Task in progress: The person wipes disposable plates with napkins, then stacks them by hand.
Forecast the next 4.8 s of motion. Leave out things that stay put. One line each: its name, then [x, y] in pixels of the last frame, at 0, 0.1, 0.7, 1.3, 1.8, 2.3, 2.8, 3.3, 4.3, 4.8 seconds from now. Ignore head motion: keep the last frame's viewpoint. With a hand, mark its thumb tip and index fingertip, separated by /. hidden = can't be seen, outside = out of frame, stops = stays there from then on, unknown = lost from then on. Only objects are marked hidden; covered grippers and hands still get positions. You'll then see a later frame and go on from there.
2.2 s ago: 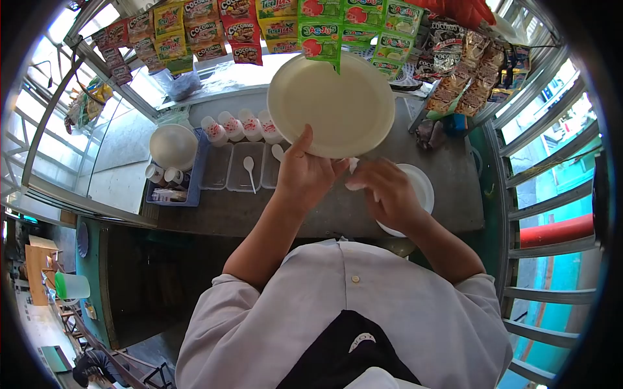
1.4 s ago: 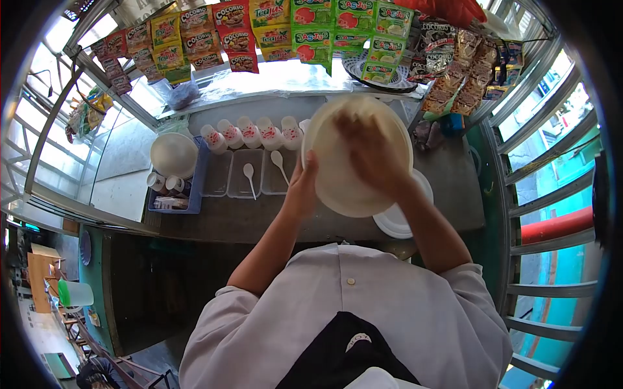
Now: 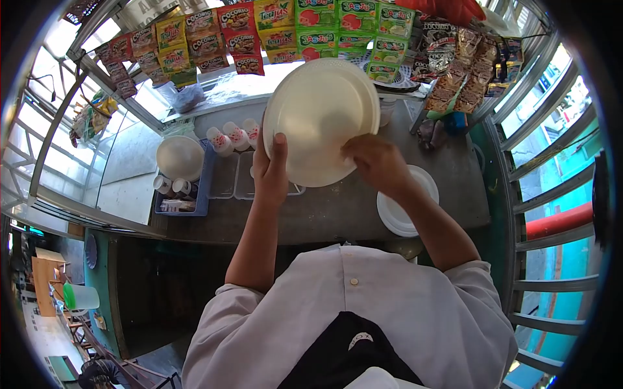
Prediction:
stack of white disposable plates: [321, 122] [322, 121] [307, 126] [312, 158] [264, 150] [256, 146] [271, 148] [335, 171] [393, 169] [384, 182]
white paper napkin: [346, 154] [344, 154] [335, 155] [371, 161] [288, 185] [278, 186] [299, 181] hidden hidden hidden
left hand: [278, 133]/[277, 114] [279, 134]/[277, 115] [266, 142]/[266, 111] [276, 177]/[281, 144] [220, 168]/[234, 132] [210, 166]/[229, 137] [229, 173]/[239, 143] [272, 168]/[287, 150] [333, 186]/[334, 162] [348, 210]/[337, 177]
right hand: [357, 157]/[349, 155] [374, 126]/[367, 119] [338, 156]/[327, 147] [361, 169]/[365, 151] [295, 199]/[282, 193] [283, 203]/[274, 191] [304, 193]/[296, 185] [303, 169]/[293, 156] [390, 199]/[383, 196] [393, 193]/[387, 188]

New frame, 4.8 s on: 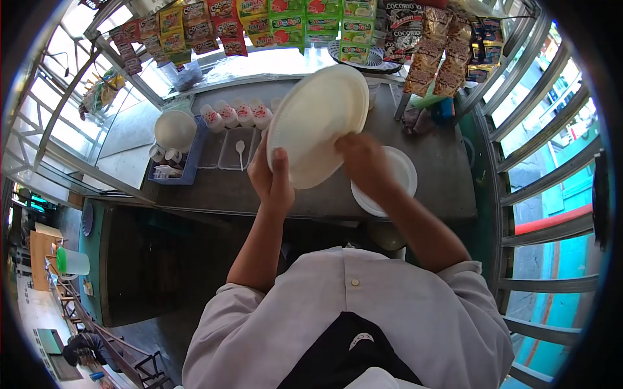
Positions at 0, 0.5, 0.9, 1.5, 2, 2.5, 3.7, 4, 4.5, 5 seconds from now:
stack of white disposable plates: [317, 126] [333, 139] [300, 126] [277, 105] [283, 104] [246, 98] [253, 113] [264, 114] [270, 119] [258, 112]
white disposable plate: hidden hidden hidden hidden hidden [252, 94] [375, 147] [374, 171] [347, 163] [347, 163]
white paper napkin: hidden hidden [330, 98] [273, 146] [265, 139] [260, 145] [396, 182] [379, 162] [342, 121] [248, 129]
left hand: [278, 147]/[275, 123] [285, 148]/[286, 131] [244, 143]/[247, 126] [219, 120]/[230, 106] [243, 118]/[265, 108] [235, 124]/[240, 96] [220, 116]/[224, 99] [222, 114]/[235, 103] [233, 118]/[243, 101] [215, 114]/[228, 101]
right hand: [348, 154]/[341, 149] [320, 148]/[311, 142] [327, 143]/[320, 113] [286, 164]/[280, 150] [251, 121]/[258, 114] [248, 123]/[252, 121] [398, 174]/[399, 166] [374, 207]/[371, 198] [342, 115]/[344, 107] [246, 158]/[241, 145]

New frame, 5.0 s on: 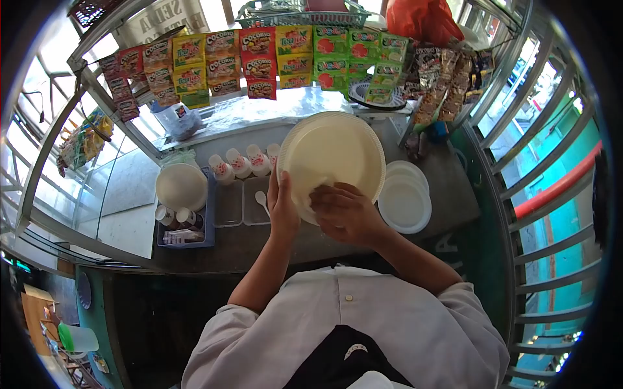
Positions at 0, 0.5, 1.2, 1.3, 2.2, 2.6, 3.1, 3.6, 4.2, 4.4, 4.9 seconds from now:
stack of white disposable plates: [331, 166] [326, 157] [298, 141] [300, 140] [347, 141] [359, 139] [370, 127] [368, 132] [368, 134] [359, 137] [335, 136]
white paper napkin: [323, 186] [305, 178] [320, 166] [315, 178] [356, 111] [328, 175] [331, 168] [378, 168] [348, 192] [360, 140] [342, 195]
left hand: [281, 171]/[287, 154] [280, 171]/[279, 153] [258, 163]/[255, 142] [256, 163]/[254, 144] [302, 156]/[299, 136] [303, 166]/[297, 141] [314, 154]/[312, 134] [323, 160]/[317, 139] [324, 167]/[315, 145] [317, 163]/[308, 141] [272, 147]/[276, 127]
right hand: [326, 216]/[319, 204] [311, 215]/[300, 190] [317, 189]/[330, 155] [305, 213]/[307, 180] [354, 157]/[369, 118] [341, 197]/[334, 177] [351, 180]/[340, 172] [386, 164]/[381, 153] [347, 194]/[343, 176] [371, 169]/[359, 151] [352, 202]/[335, 194]

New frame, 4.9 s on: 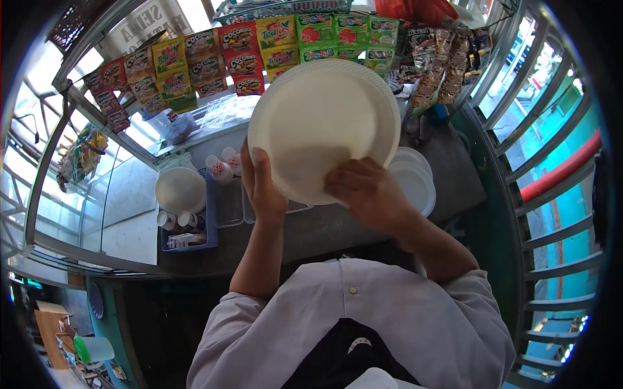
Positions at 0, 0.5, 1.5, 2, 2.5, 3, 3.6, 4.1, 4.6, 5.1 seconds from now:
stack of white disposable plates: [324, 131] [334, 133] [347, 137] [332, 142] [331, 146] [345, 144] [333, 122] [330, 123] [338, 127] [282, 145]
white disposable plate: hidden hidden hidden hidden hidden hidden hidden hidden [351, 133] [412, 145]
white paper napkin: [337, 192] [315, 197] [346, 169] [362, 176] [363, 161] [364, 148] [344, 157] [341, 167] [347, 168] [461, 163]
left hand: [257, 150]/[262, 127] [262, 150]/[272, 125] [293, 158]/[288, 135] [276, 161]/[271, 140] [273, 157]/[275, 142] [302, 167]/[292, 146] [338, 176]/[333, 134] [341, 177]/[337, 138] [342, 179]/[332, 139] [239, 158]/[246, 144]
right hand: [348, 198]/[329, 192] [326, 194]/[307, 183] [344, 180]/[328, 162] [373, 184]/[350, 175] [382, 168]/[360, 159] [348, 164]/[342, 147] [351, 158]/[338, 149] [345, 164]/[335, 149] [341, 168]/[340, 148] [453, 166]/[455, 157]

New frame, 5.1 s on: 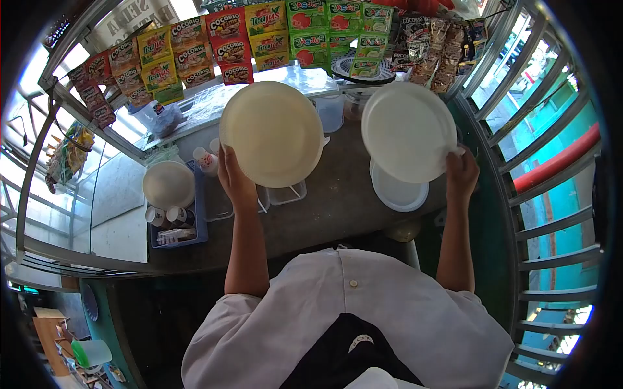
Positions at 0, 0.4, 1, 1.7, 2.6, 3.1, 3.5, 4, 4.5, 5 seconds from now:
stack of white disposable plates: [272, 134] [277, 138] [277, 144] [319, 146] [328, 141] [339, 141] [336, 145] [342, 149] [354, 147] [327, 118]
white disposable plate: [409, 132] [402, 179] [403, 165] [412, 177] stops
white paper napkin: [457, 153] [393, 211] [394, 189] [390, 124] [310, 174] [304, 162] [339, 108] [343, 111] [331, 118] [364, 122]
left hand: [227, 149]/[234, 134] [229, 149]/[236, 136] [225, 156]/[233, 140] [273, 153]/[278, 142] [270, 141]/[282, 127] [279, 136]/[292, 124] [279, 146]/[287, 132] [282, 150]/[290, 134] [295, 149]/[300, 131] [263, 138]/[268, 117]
right hand: [448, 155]/[450, 147] [397, 212]/[398, 206] [394, 192]/[397, 187] [398, 127]/[395, 120] [321, 193]/[309, 182] [314, 168]/[306, 164] [340, 122]/[335, 116] [349, 128]/[340, 120] [346, 127]/[334, 117] [375, 129]/[367, 120]

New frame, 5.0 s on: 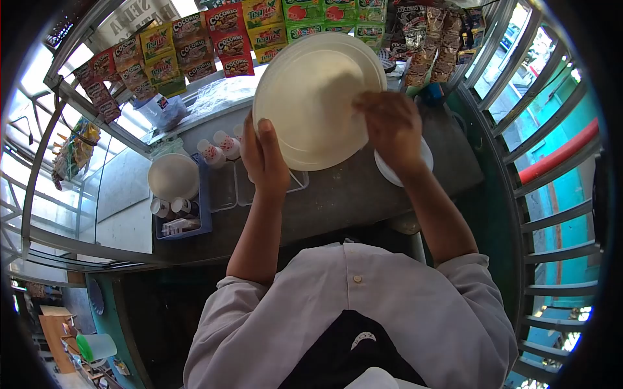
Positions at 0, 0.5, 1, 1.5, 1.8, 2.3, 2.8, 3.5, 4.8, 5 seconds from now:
stack of white disposable plates: [320, 101] [338, 96] [370, 100] [360, 114] [375, 113] [350, 107] [361, 116] [352, 115] [323, 110] [326, 106]
white paper napkin: [358, 105] [351, 120] [349, 128] [394, 131] [349, 157] [354, 156] [356, 104] [327, 163] [326, 158] hidden
left hand: [259, 121]/[264, 102] [296, 128]/[292, 99] [327, 124]/[330, 100] [329, 133]/[335, 114] [338, 135]/[343, 115] [300, 126]/[301, 104] [311, 134]/[313, 111] [294, 129]/[297, 110] [264, 119]/[271, 103] [274, 122]/[277, 99]
right hand: [370, 111]/[361, 103] [359, 116]/[359, 112] [358, 119]/[353, 109] [388, 126]/[380, 117] [362, 145]/[355, 140] [358, 157]/[346, 152] [358, 131]/[346, 119] [337, 166]/[327, 158] [337, 167]/[325, 160] [381, 114]/[369, 106]

